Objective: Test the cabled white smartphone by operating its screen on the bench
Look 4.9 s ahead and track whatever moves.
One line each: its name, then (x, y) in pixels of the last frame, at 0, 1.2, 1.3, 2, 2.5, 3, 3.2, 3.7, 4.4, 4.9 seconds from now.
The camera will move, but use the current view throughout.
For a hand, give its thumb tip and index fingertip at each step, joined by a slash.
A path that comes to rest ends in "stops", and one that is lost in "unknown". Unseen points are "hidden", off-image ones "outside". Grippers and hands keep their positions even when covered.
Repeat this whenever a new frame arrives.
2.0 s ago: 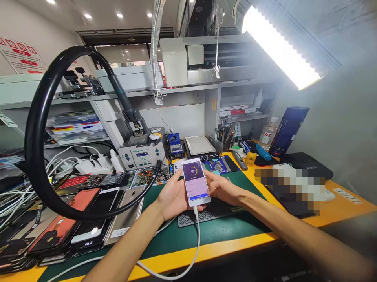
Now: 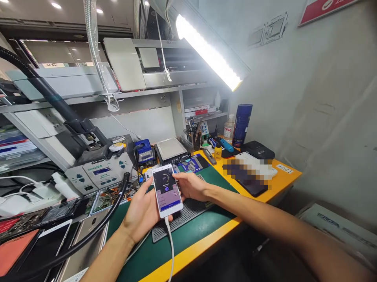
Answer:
right hand: (171, 175)/(165, 187) (171, 176)/(166, 188) (171, 176)/(166, 188) (171, 176)/(166, 188) (171, 177)/(166, 187) (171, 177)/(165, 188) (171, 177)/(166, 189) (171, 180)/(167, 187) (170, 182)/(165, 186) (170, 183)/(164, 185)

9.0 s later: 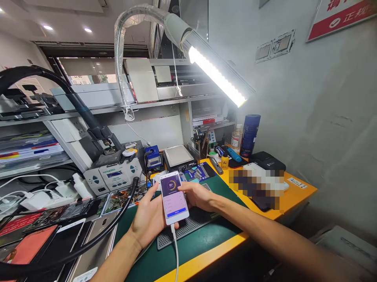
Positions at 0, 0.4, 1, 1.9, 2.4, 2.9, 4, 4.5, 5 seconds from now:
white smartphone with cable: (174, 197) (171, 196) (168, 196) (167, 195) (166, 196) (167, 196) stops
left hand: (163, 183)/(183, 187) (161, 183)/(178, 186) (158, 182)/(180, 188) (154, 181)/(177, 184) stops
right hand: (177, 189)/(172, 191) (184, 181)/(180, 180) (206, 151)/(206, 150) (214, 148)/(215, 146) (218, 151)/(219, 149) (224, 152)/(229, 152) (218, 155)/(223, 149) (176, 189)/(169, 181) (171, 195)/(167, 189)

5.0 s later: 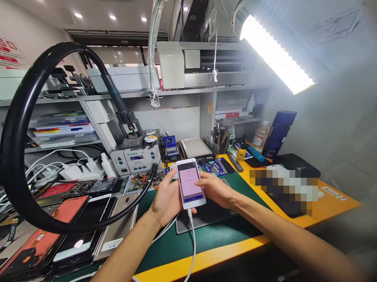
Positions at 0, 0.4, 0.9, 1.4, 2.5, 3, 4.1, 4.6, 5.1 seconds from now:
left hand: (179, 168)/(200, 173) (181, 170)/(200, 175) (180, 169)/(201, 176) (183, 171)/(202, 177) (186, 178)/(198, 179) (185, 178)/(197, 178) (183, 174)/(200, 180) stops
right hand: (194, 185)/(188, 178) (195, 178)/(190, 178) (198, 174)/(190, 179) (200, 170)/(197, 180) (195, 169)/(196, 184) (195, 170)/(192, 183) (194, 187)/(188, 181) (196, 178)/(190, 180) (197, 174)/(190, 182)

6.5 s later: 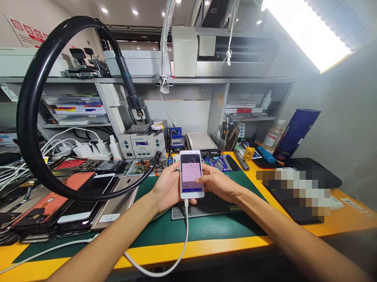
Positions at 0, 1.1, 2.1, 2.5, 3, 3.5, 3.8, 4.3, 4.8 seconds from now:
right hand: (196, 183)/(188, 170) (200, 160)/(190, 169) stops

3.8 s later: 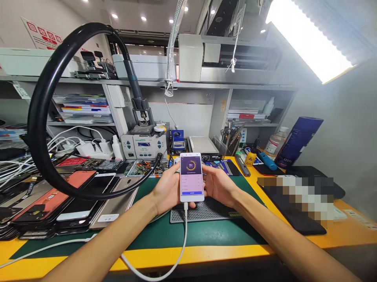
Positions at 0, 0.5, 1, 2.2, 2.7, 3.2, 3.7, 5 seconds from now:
right hand: (200, 165)/(190, 173) (200, 165)/(191, 173) (200, 166)/(191, 171) (198, 186)/(193, 178) (194, 189)/(192, 180) (197, 188)/(193, 180) (198, 189)/(194, 179) (193, 193)/(192, 178)

